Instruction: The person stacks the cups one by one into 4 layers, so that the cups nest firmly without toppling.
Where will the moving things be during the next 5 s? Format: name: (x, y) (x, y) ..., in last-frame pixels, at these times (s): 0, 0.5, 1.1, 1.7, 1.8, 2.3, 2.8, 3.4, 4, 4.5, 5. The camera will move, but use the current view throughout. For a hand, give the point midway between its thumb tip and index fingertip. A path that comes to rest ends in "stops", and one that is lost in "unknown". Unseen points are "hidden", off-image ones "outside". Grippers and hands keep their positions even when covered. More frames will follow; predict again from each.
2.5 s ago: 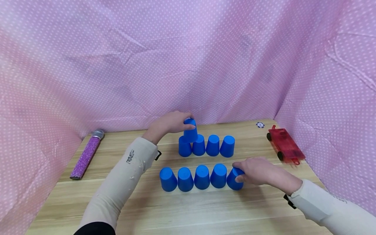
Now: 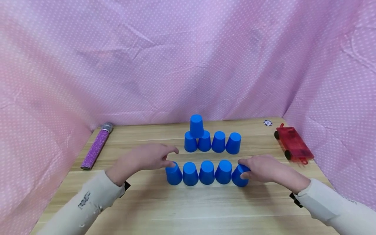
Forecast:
blue plastic cup: (240, 176) (240, 176) (240, 176) (240, 176) (240, 176) (240, 176) (240, 176) (244, 156) (235, 134) (230, 129) (228, 128)
left hand: (174, 161) (174, 169) (174, 171) (173, 174) stops
right hand: (240, 173) (240, 173) (240, 173) (240, 174) (240, 173) (240, 174) (240, 173) (245, 153) (235, 127) (229, 123) (227, 122)

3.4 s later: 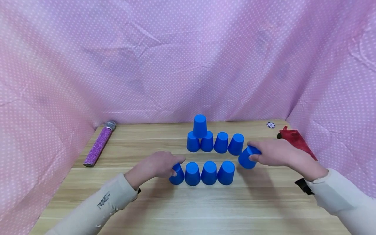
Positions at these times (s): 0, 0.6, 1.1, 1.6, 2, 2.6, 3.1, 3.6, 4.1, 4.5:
blue plastic cup: (248, 157) (239, 135) (234, 130) stops
right hand: (248, 154) (239, 128) (233, 123) (231, 122) (231, 123) (231, 123) (230, 122) (231, 123) (232, 122) (236, 114)

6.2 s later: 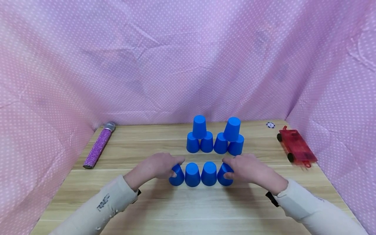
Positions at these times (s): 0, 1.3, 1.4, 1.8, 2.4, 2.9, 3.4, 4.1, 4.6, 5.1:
blue plastic cup: (177, 175) (176, 175) (176, 174) (175, 166) (180, 152) (193, 141) (210, 130) (217, 126) stops
left hand: (176, 175) (177, 174) (176, 174) (174, 163) (179, 149) (192, 137) (211, 124) (221, 120) stops

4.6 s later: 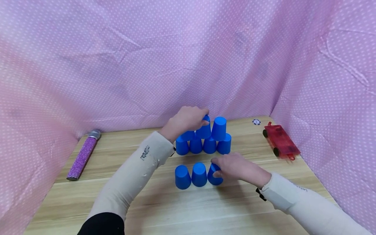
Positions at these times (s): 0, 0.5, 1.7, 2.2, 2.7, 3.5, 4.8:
left hand: (207, 120) (205, 121) (206, 123) (206, 122) (205, 122) (196, 127) (181, 173)

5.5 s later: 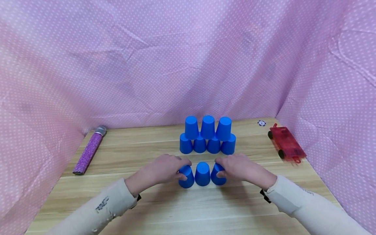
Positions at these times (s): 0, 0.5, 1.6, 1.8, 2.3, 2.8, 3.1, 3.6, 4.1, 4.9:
blue plastic cup: (219, 174) (219, 174) (218, 174) (218, 173) (223, 151) (225, 129) (225, 116) (223, 113) stops
left hand: (187, 175) (187, 176) (188, 178) (187, 178) (187, 178) (188, 177) (190, 178) (193, 181) stops
right hand: (217, 175) (218, 174) (217, 174) (217, 173) (221, 149) (224, 122) (223, 109) (220, 105) (218, 103) (217, 103)

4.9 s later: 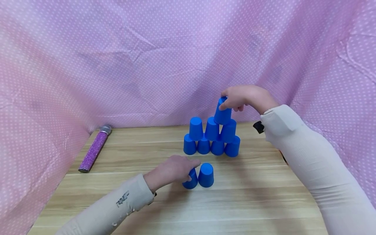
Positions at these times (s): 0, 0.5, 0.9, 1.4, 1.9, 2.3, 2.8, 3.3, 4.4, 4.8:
right hand: (220, 102) (220, 103) (219, 103) (220, 103) (220, 102) (221, 100) (222, 103) (215, 144) (204, 174) (202, 175)

